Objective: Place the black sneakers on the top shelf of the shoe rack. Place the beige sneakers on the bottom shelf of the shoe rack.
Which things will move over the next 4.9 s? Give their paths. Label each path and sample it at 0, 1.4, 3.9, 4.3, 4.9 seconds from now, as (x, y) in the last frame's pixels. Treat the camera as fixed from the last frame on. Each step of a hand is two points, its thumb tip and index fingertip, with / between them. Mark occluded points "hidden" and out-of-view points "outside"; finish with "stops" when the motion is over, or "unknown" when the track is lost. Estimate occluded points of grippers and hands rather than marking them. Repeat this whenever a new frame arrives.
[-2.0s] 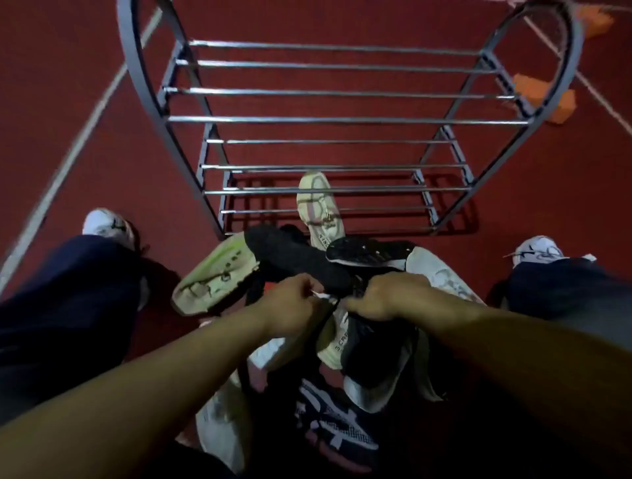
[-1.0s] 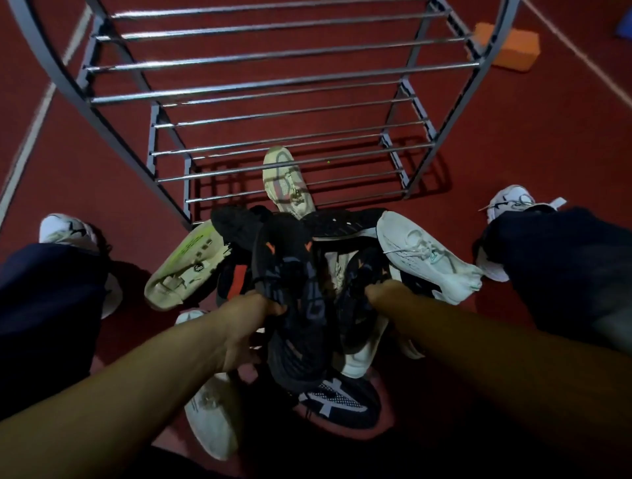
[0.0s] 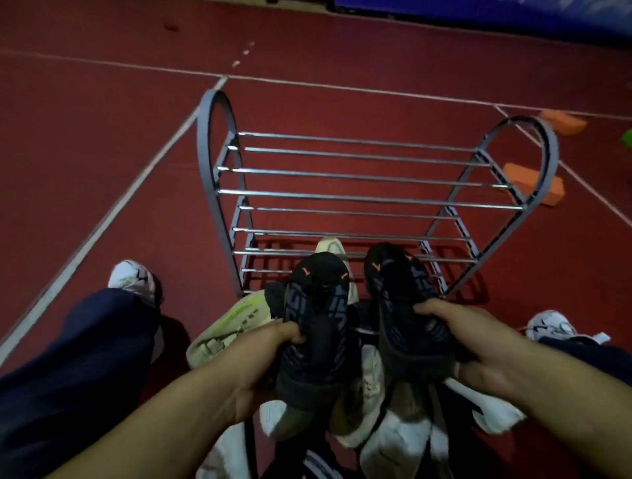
black sneaker with orange marks: (314, 326) (285, 220) (257, 218) stops
black sneaker with orange marks: (407, 311) (334, 226) (297, 216) stops
beige sneaker with lime stripe: (229, 329) (229, 329) (243, 321) (252, 330) (263, 348)
beige sneaker with lime stripe: hidden hidden (290, 326) (293, 327) (335, 299)
left hand: (304, 347)/(322, 339) (286, 246)/(293, 256) (228, 346)/(197, 338) (233, 355)/(205, 352) (273, 342)/(260, 357)
right hand: (406, 308)/(397, 313) (334, 252)/(340, 239) (312, 336)/(324, 344) (293, 335)/(314, 323) (340, 266)/(337, 252)

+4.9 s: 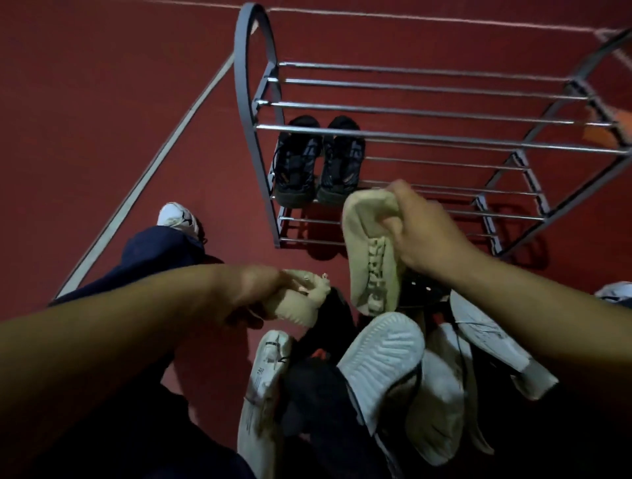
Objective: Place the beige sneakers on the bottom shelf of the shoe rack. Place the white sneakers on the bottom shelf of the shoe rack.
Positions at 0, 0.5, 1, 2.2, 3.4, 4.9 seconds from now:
beige sneaker with lime stripe: (294, 296) (307, 320) (318, 325) (308, 276) (301, 229) (302, 222)
beige sneaker with lime stripe: (373, 252) (373, 331) (366, 325) (357, 263) (334, 232) (338, 222)
left hand: (305, 291)/(291, 305) (307, 335)/(295, 356) (320, 333)/(320, 347) (305, 312)/(316, 312) (295, 233)/(297, 246) (383, 378)/(377, 367)
right hand: (382, 217)/(380, 200) (368, 278)/(382, 259) (363, 378)/(383, 387) (373, 295)/(375, 288) (339, 241)/(343, 239) (393, 340)/(397, 331)

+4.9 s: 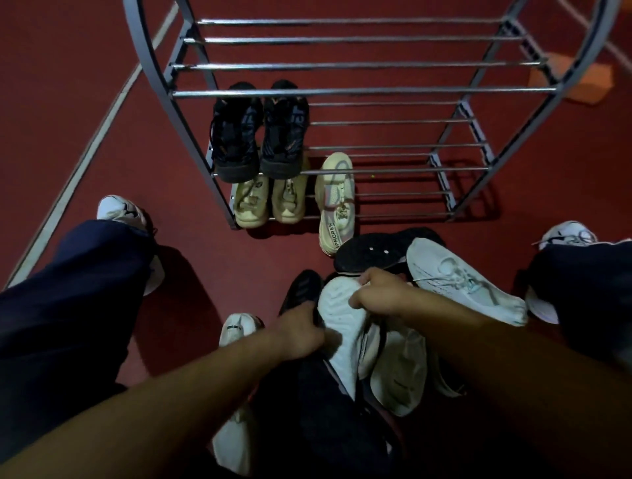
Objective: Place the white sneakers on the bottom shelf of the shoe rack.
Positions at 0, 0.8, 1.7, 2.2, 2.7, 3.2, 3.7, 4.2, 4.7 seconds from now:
white sneaker with black logo: (344, 331) (312, 289) (250, 337) (317, 292) (309, 296) (357, 306) (373, 337) (364, 307) (352, 297)
white sneaker with black logo: (235, 395) (235, 395) (235, 395) (235, 395) (248, 383) (225, 265) (394, 301) (414, 316) (418, 321)
left hand: (343, 339)/(339, 329) (317, 292)/(317, 311) (251, 407)/(265, 386) (203, 314)/(207, 308) (243, 352)/(240, 350) (253, 254)/(266, 242) (381, 249)/(380, 225) (344, 333)/(333, 335) (349, 322)/(334, 329)
right hand: (351, 301)/(356, 292) (316, 341)/(308, 300) (320, 359)/(325, 370) (330, 290)/(331, 299) (324, 289)/(328, 302) (377, 327)/(376, 319) (411, 309)/(404, 306) (430, 334)/(440, 335) (341, 209)/(358, 214)

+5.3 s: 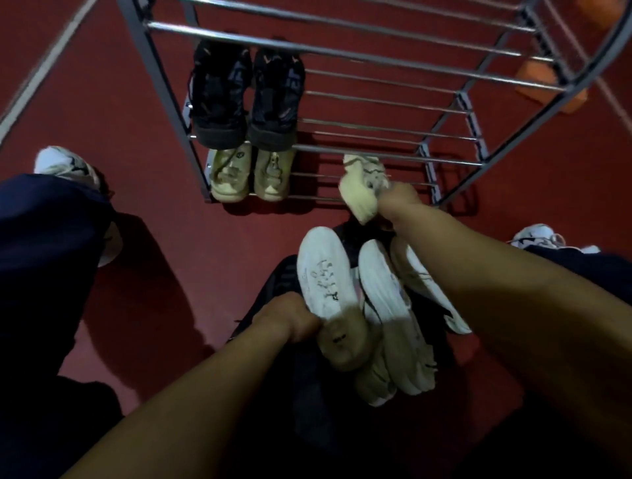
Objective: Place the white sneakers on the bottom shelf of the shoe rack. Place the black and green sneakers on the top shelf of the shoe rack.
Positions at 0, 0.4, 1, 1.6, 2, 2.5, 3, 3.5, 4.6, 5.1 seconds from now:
white sneaker with black logo: (333, 296) (345, 286) (341, 275) (351, 187) (336, 150) (330, 153) (330, 151) (341, 162) stops
white sneaker with black logo: (397, 316) (397, 316) (394, 284) (414, 179) (371, 155) (364, 160) (363, 157) (375, 173) stops
beige sneaker with grey-pink panels: (363, 188) (438, 246) stops
black and green sneaker: (355, 237) (355, 237) (355, 237) (355, 237) (355, 237) (355, 237) (355, 237) (366, 240) (340, 306) (315, 289)
black and green sneaker: (421, 359) (421, 359) (421, 359) (421, 359) (421, 359) (421, 359) (421, 359) (421, 359) (421, 359) (419, 336)
left hand: (334, 319)/(318, 325) (314, 294)/(308, 297) (309, 279)/(313, 292) (322, 214)/(331, 220) (322, 203)/(327, 208) (312, 196)/(316, 204) (312, 192)/(311, 209) (347, 262)/(338, 257) (278, 262)/(282, 220) (271, 285)/(274, 298)
right hand: (379, 194)/(377, 197) (440, 288)/(454, 270) (389, 274)/(380, 296) (415, 196)/(413, 197) (383, 185)/(378, 174) (376, 193)/(374, 181) (370, 185)/(370, 175) (358, 270)/(360, 233) (367, 314)/(338, 281) unknown

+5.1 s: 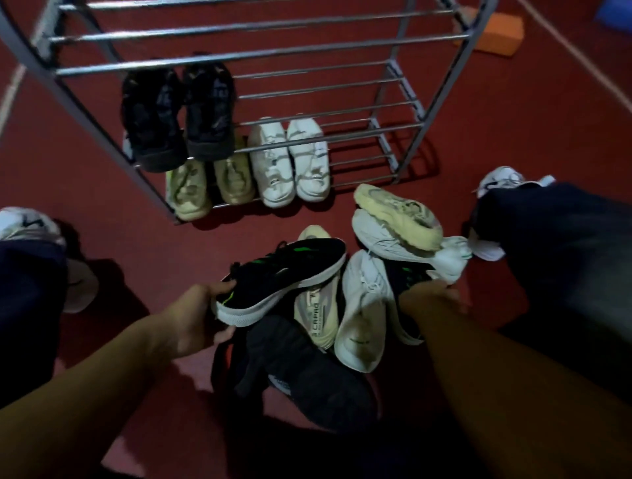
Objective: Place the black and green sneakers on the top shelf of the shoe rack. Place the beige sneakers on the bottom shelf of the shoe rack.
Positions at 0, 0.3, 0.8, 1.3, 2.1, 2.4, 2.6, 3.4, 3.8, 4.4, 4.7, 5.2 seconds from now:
black and green sneaker: (281, 279) (285, 279) (261, 242) (259, 267) (292, 170) (282, 114) (275, 117) (260, 104) stops
black and green sneaker: (395, 289) (387, 275) (373, 250) (319, 295) (354, 186) (341, 103) (333, 88) (310, 99) stops
left hand: (242, 286)/(247, 297) (245, 286)/(251, 293) (234, 263)/(250, 262) (245, 287)/(251, 296) (276, 214)/(284, 206) (280, 145)/(283, 144) (278, 153)/(275, 149) (258, 152)/(270, 162) (276, 268)/(271, 272) (305, 317)/(293, 313) (314, 325)/(292, 312) (316, 325)/(288, 310)

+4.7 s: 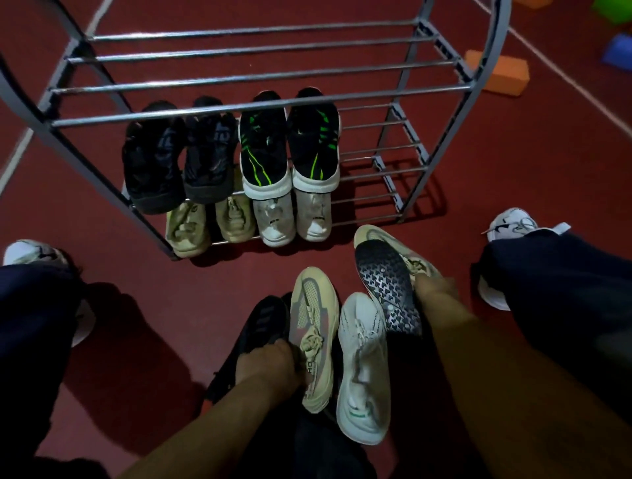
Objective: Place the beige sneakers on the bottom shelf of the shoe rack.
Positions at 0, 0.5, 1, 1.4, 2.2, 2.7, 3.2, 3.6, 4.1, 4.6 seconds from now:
beige sneaker with grey-pink panels: (403, 257) (399, 266) (277, 325) (235, 351) (212, 334) (335, 241) (362, 181) (360, 179) (358, 186) (356, 185)
beige sneaker with grey-pink panels: (314, 338) (314, 336) (313, 328) (312, 322) (358, 271) (390, 236) (390, 185) (391, 183) (389, 190) (387, 180)
left hand: (311, 374)/(290, 355) (314, 375)/(285, 355) (294, 329)/(289, 354) (236, 362)/(241, 369) (215, 348)/(225, 357) (323, 268)/(335, 268) (351, 211)/(356, 220) (359, 213)/(350, 216) (353, 224)/(351, 204) (366, 222)/(352, 187)
right hand: (418, 277)/(443, 284) (405, 280)/(442, 296) (297, 340)/(298, 345) (299, 373)/(332, 378) unknown

